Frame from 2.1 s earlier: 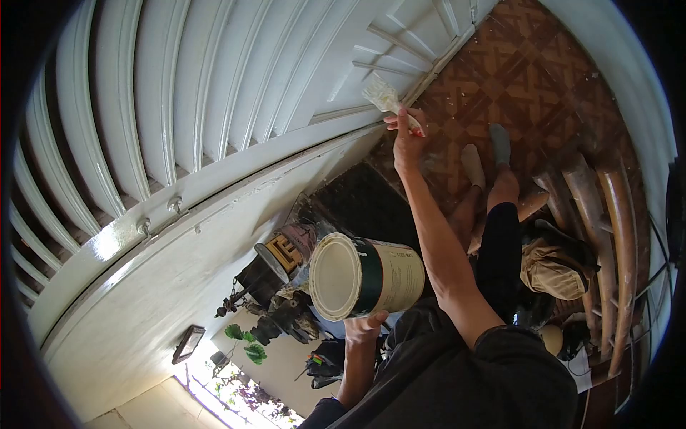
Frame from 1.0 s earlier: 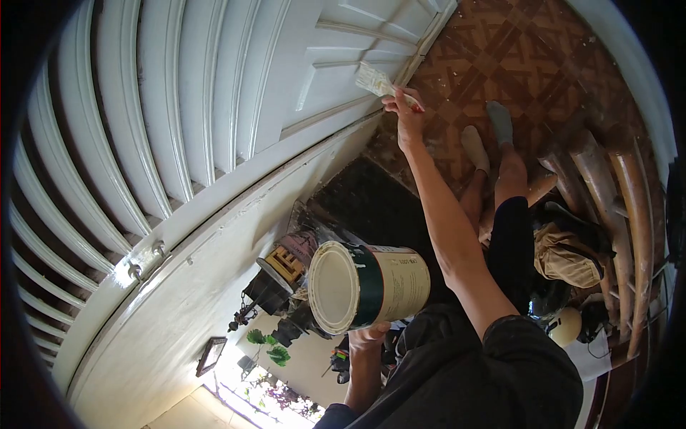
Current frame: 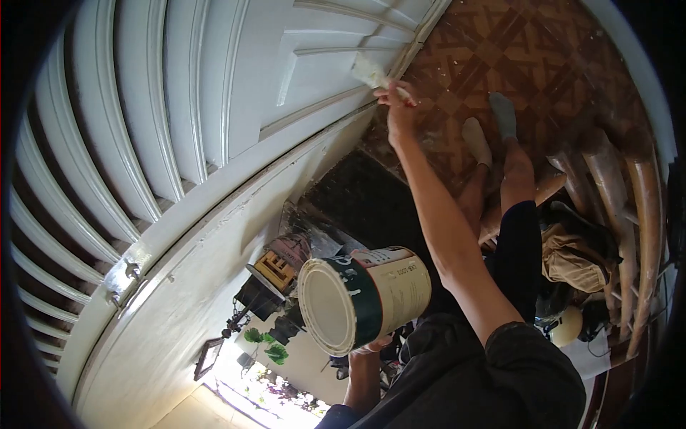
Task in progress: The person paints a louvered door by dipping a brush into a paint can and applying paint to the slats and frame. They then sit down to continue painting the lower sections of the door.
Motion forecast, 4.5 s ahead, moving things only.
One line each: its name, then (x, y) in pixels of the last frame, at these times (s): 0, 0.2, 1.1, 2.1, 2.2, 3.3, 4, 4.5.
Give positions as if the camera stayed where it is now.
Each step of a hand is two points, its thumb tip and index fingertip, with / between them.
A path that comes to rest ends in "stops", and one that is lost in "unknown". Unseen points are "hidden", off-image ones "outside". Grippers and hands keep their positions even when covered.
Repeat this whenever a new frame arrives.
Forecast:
cream and green paint can: (364, 298) (361, 300) (411, 237) (422, 183) stops
white paintbrush: (378, 78) (334, 109) (416, 90) (329, 87) (351, 80) (389, 75) (381, 80) (318, 116)
left hand: (380, 335)/(361, 298) (376, 331)/(363, 296) (444, 262)/(415, 230) (446, 194)/(405, 184) stops
right hand: (390, 81)/(386, 79) (347, 114)/(341, 108) (450, 98)/(436, 102) (351, 100)/(356, 97) (367, 90)/(372, 91) (399, 80)/(405, 85) (393, 87)/(400, 90) (334, 120)/(345, 121)

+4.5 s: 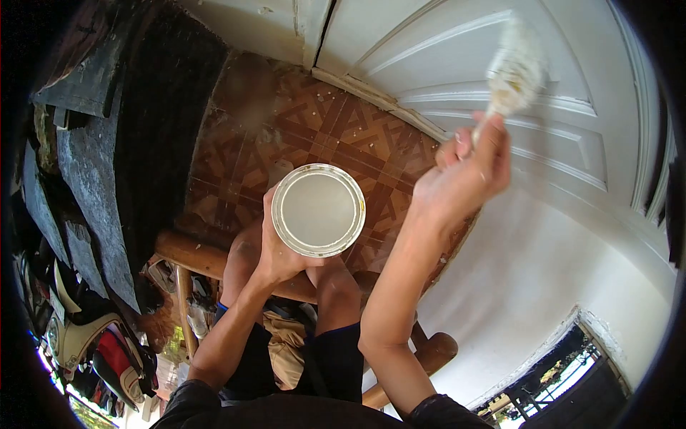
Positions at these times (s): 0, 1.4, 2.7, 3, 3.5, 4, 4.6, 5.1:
cream and green paint can: (318, 210) (327, 207) (336, 208) (326, 209) (311, 208) (314, 202) (307, 214) (285, 202)
white paintbrush: (507, 88) (399, 110) (520, 110) (490, 92) (373, 100) (469, 73) (380, 77) (341, 83)
left hand: (338, 258)/(291, 183) (346, 250)/(309, 185) (352, 252)/(314, 182) (344, 256)/(302, 184) (327, 251)/(287, 191) (331, 245)/(290, 175) (330, 273)/(273, 174) (301, 227)/(251, 166)
right hand: (498, 114)/(476, 118) (398, 121)/(392, 126) (525, 140)/(505, 139) (474, 118)/(457, 116) (370, 110)/(367, 116) (452, 99)/(433, 100) (339, 184)/(333, 194) (341, 94)/(333, 103)

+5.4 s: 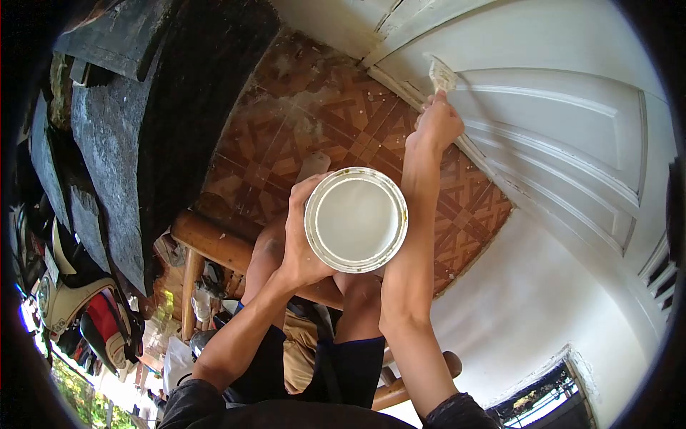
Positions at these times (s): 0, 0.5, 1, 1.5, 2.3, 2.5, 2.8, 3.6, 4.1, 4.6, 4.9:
cream and green paint can: (356, 220) (355, 214) (354, 200) (364, 204) (344, 208) (345, 205) (345, 205) (339, 199) (330, 203) (326, 202) (299, 194)
white paintbrush: (442, 82) (502, 99) (408, 93) (573, 102) (461, 71) (501, 68) (641, 120) (472, 67) (400, 73) (513, 64) (519, 26)
left hand: (367, 247)/(325, 180) (367, 250)/(324, 177) (368, 235)/(322, 164) (378, 240)/(335, 165) (367, 252)/(312, 175) (368, 252)/(311, 172) (367, 250)/(312, 172) (363, 248)/(308, 169) (355, 251)/(299, 172) (357, 251)/(288, 168) (336, 246)/(269, 176)
right hand: (442, 87)/(430, 94) (485, 123)/(462, 126) (407, 105)/(398, 111) (552, 131)/(521, 137) (462, 86)/(444, 91) (503, 92)/(479, 99) (623, 156)/(583, 144) (476, 91)/(452, 99) (398, 88)/(391, 93) (509, 97)/(481, 111) (487, 56)/(467, 63)

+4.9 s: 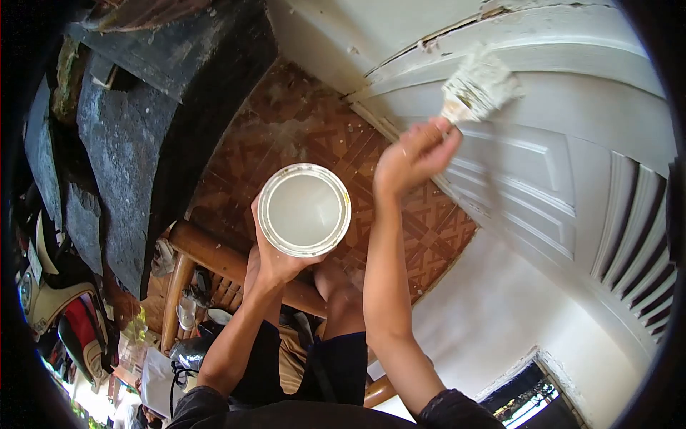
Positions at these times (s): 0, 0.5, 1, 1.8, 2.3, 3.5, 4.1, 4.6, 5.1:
cream and green paint can: (304, 210) (304, 201) (311, 204) (299, 202) (305, 204) (306, 192) (317, 196) (367, 378) hidden
white paintbrush: (469, 98) (367, 131) (363, 120) (402, 101) (447, 103) (415, 105) (364, 119) (432, 261) (514, 351)
left hand: (331, 249)/(280, 195) (331, 236)/(275, 183) (335, 238)/(283, 186) (325, 236)/(274, 188) (329, 241)/(276, 186) (332, 230)/(278, 176) (343, 231)/(283, 176) (402, 418)/(299, 327) unknown
right hand: (443, 121)/(430, 124) (359, 151)/(366, 151) (359, 136)/(369, 136) (384, 118)/(393, 121) (417, 118)/(427, 126) (406, 126)/(414, 131) (361, 137)/(370, 135) (426, 286)/(428, 284) (493, 372)/(487, 373)

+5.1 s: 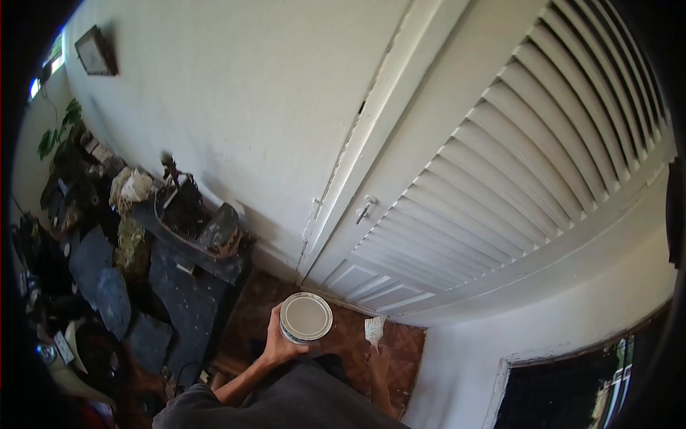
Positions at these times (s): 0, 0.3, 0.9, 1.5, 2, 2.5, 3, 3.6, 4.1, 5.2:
cream and green paint can: (305, 319) (313, 302) (334, 302) (375, 310) (422, 330) (436, 355) (434, 360) (424, 353) (404, 341) (380, 336)
white paintbrush: (374, 332) (369, 328) (399, 324) (421, 357) (452, 395) (458, 414) (451, 418) (463, 396) (472, 349) (438, 333)
left hand: (317, 345)/(291, 304) (327, 334)/(305, 290) (337, 332)/(333, 293) (376, 337)/(376, 296) (419, 353)/(422, 321) (431, 378)/(431, 351) (431, 382)/(430, 354) (427, 375)/(419, 345) (410, 367)/(402, 339) (373, 358)/(379, 310)
right hand: (371, 345)/(371, 348) (369, 343)/(369, 345) (396, 337)/(394, 337) (415, 371)/(411, 367) (444, 403)/(440, 400) (453, 427)/(449, 423) outside/(442, 428) (465, 412)/(458, 411) (476, 355)/(474, 354) (443, 338)/(445, 335)

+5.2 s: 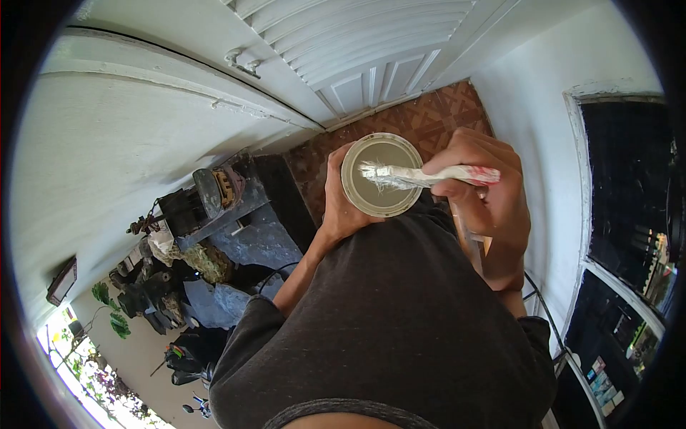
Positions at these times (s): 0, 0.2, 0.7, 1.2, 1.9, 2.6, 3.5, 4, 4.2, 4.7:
cream and green paint can: (382, 175) (376, 172) (373, 167) (371, 153) (379, 148) (369, 155) (357, 157) (362, 152) (371, 153) (361, 155)
white paintbrush: (418, 176) (398, 169) (379, 161) (418, 129) (486, 103) (447, 91) (432, 72) (407, 81) (414, 79) (448, 67)
left hand: (392, 206)/(355, 147) (390, 205)/(351, 145) (389, 198)/(348, 138) (383, 187)/(344, 126) (392, 186)/(359, 118) (381, 197)/(382, 173) (372, 195)/(353, 155) (376, 184)/(354, 147) (384, 183)/(363, 148) (374, 187)/(353, 150)
right hand: (429, 186)/(438, 168) (392, 183)/(408, 164) (367, 177)/(383, 161) (480, 85)/(460, 101) (514, 116)/(502, 121) (463, 111)/(453, 103) (448, 84)/(439, 79) (421, 90)/(411, 87) (430, 91)/(421, 88) (458, 78)/(451, 73)

